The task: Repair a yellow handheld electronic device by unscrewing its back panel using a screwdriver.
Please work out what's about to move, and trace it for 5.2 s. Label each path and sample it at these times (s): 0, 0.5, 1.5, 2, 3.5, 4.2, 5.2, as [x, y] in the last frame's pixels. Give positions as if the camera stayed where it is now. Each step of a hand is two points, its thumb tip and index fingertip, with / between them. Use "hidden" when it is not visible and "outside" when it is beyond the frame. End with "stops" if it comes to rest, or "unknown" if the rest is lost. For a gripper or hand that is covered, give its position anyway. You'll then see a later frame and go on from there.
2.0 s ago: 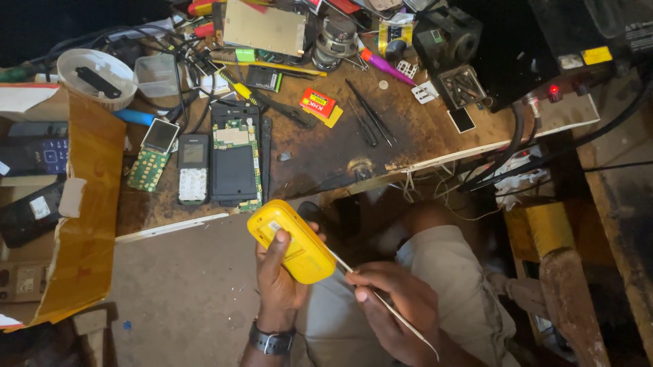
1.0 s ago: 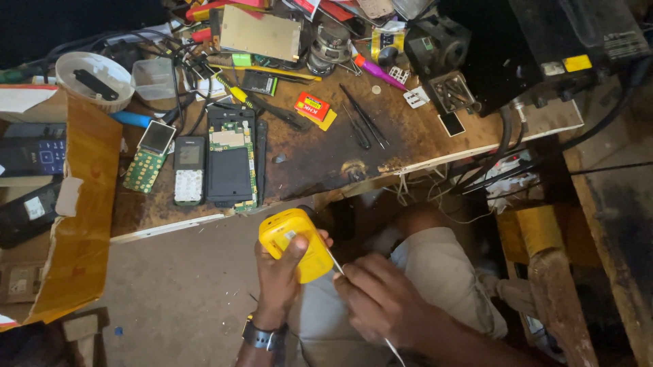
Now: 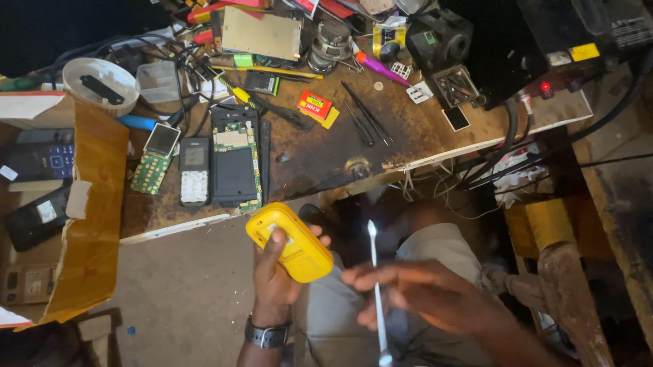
yellow handheld radio with keypad: [290, 243] [295, 243] [300, 245] [299, 241] [289, 246] [294, 246] [303, 242]
thin metal pry tool: [379, 294] [370, 289] [371, 290] [367, 279] [379, 287] [368, 291] [376, 275]
left hand: [277, 233]/[294, 218] [299, 239]/[302, 219] [311, 251]/[307, 225] [314, 245]/[308, 221] [268, 242]/[303, 228] [281, 242]/[302, 224] [318, 238]/[313, 220]
right hand: [404, 301]/[359, 285] [365, 286]/[341, 252] [359, 273]/[343, 267] [349, 260]/[336, 258] [377, 296]/[350, 258] [367, 295]/[339, 257] [382, 288]/[358, 259]

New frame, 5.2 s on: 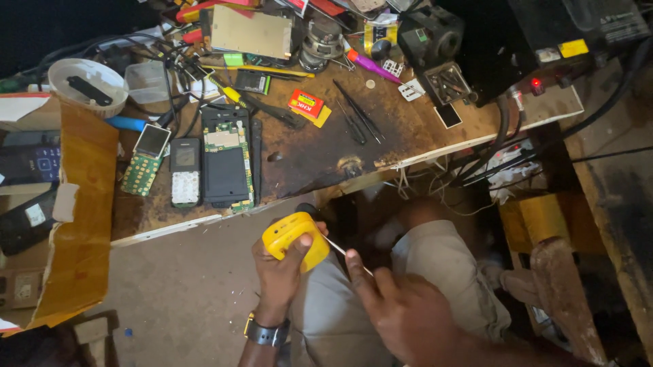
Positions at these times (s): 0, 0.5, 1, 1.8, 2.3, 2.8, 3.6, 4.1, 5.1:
thin metal pry tool: [369, 272] [364, 260] [369, 251] [371, 259] [366, 257] [388, 245] [362, 254] [379, 242] [374, 264]
left hand: [310, 236]/[306, 218] [305, 227]/[306, 217] [307, 221]/[308, 211] [307, 224]/[308, 213] [309, 220]/[308, 215] [287, 229]/[309, 218] [297, 222]/[298, 214] [288, 230]/[305, 218] [284, 230]/[298, 212]
right hand: [375, 285]/[351, 257] [368, 278]/[343, 244] [374, 272]/[345, 232] [370, 274]/[348, 243] [364, 272]/[341, 238] [385, 253]/[353, 239] [364, 268]/[337, 238] [378, 255]/[349, 235] [375, 278]/[345, 245]

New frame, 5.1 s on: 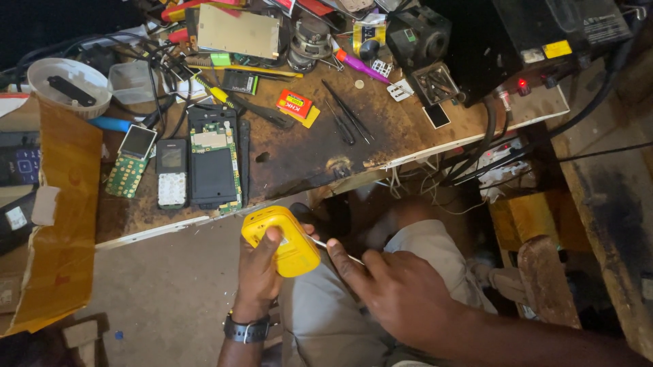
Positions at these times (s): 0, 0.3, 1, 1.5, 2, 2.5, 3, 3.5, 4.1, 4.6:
yellow handheld radio with keypad: [281, 241] [281, 238] [279, 241] [293, 250] [293, 242] [282, 239] [301, 255] [294, 251] [286, 234] [301, 233]
thin metal pry tool: [362, 264] [357, 259] [358, 242] [371, 247] [369, 258] [355, 247] [377, 247] [377, 253] [378, 268] [350, 244]
left hand: [272, 232]/[287, 213] [290, 228]/[294, 216] [283, 227]/[291, 221] [266, 237]/[308, 231] [291, 238]/[302, 220] [287, 227]/[290, 225] [276, 235]/[308, 241] [259, 228]/[311, 237] [241, 220]/[289, 200] [268, 230]/[302, 205]
right hand: [364, 279]/[333, 246] [362, 275]/[334, 244] [363, 258]/[328, 230] [373, 254]/[341, 238] [372, 279]/[342, 243] [364, 264]/[330, 233] [378, 254]/[349, 251] [385, 270]/[352, 244] [377, 281]/[359, 254] [341, 249]/[339, 244]

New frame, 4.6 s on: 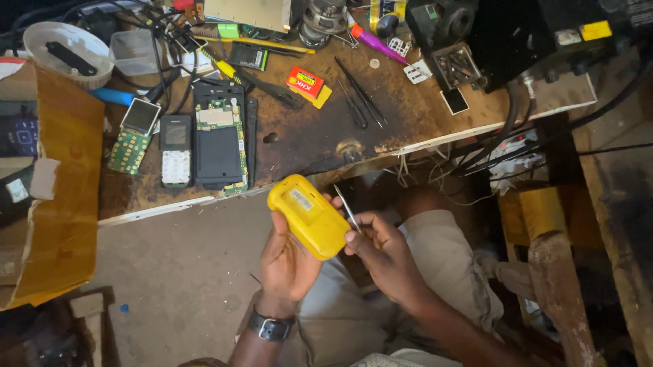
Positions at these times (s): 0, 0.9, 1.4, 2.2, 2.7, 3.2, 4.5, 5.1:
yellow handheld radio with keypad: [309, 217] [323, 235] [327, 235] [332, 245] [331, 248] [332, 248] [301, 223] [303, 226]
thin metal pry tool: [358, 230] [370, 240] [363, 241] [378, 216] [375, 214] [385, 213] [351, 245] [352, 249]
left hand: [276, 213]/[311, 188] [284, 228]/[345, 210] [294, 232]/[342, 213] [297, 222]/[361, 231] [298, 223]/[365, 238] [309, 226]/[353, 227] [270, 220]/[314, 188] [290, 232]/[304, 195]
right hand: [350, 235]/[347, 230] [359, 247]/[359, 238] [353, 248]/[352, 235] [370, 225]/[367, 211] [368, 224]/[365, 209] [359, 232]/[360, 207] [341, 252]/[340, 238] [342, 255]/[340, 243]

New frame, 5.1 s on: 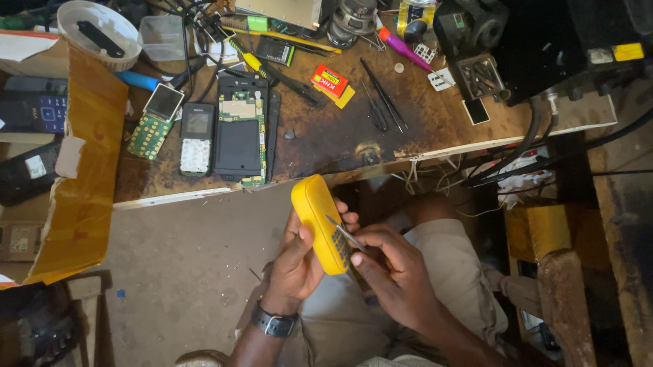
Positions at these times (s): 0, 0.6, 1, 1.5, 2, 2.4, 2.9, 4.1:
yellow handheld radio with keypad: [320, 224] [321, 226] [319, 219] [314, 209] [333, 183] stops
thin metal pry tool: [367, 251] [362, 247] [368, 240] [391, 251] [402, 215] [399, 208] [401, 210] [413, 183]
left hand: [307, 229]/[323, 193] [312, 240]/[314, 199] [312, 225]/[310, 195] [315, 213]/[297, 184] [338, 190]/[324, 172] [339, 191]/[326, 177] [341, 189]/[334, 176] [345, 181]/[322, 174]
right hand: [357, 256]/[355, 244] [346, 267]/[354, 238] [366, 252]/[360, 224] [396, 261]/[381, 235] [413, 240]/[393, 203] [416, 236]/[391, 196] [413, 239]/[390, 198] [417, 193]/[390, 187]

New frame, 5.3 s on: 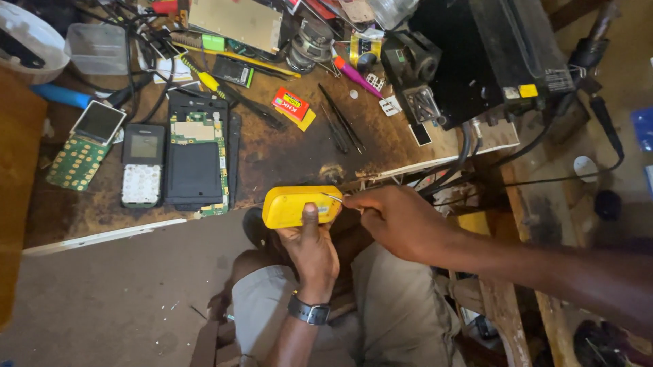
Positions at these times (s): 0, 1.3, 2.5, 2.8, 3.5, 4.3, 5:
yellow handheld radio with keypad: [302, 206] [307, 238] [287, 218] [283, 216] [287, 203] [296, 230] [290, 192]
thin metal pry tool: [369, 211] [361, 241] [308, 160] [303, 178] [315, 171] [311, 171] [333, 163]
left hand: [313, 200]/[284, 195] [309, 243]/[299, 203] [246, 197]/[302, 186] [232, 201]/[280, 188] [297, 207]/[278, 180] [281, 203]/[317, 215] [278, 197]/[274, 174]
right hand: [368, 211]/[344, 203] [347, 270]/[346, 241] [305, 167]/[291, 163] [300, 205]/[281, 167] [305, 196]/[299, 184] [310, 214]/[294, 171] [320, 177]/[319, 175]

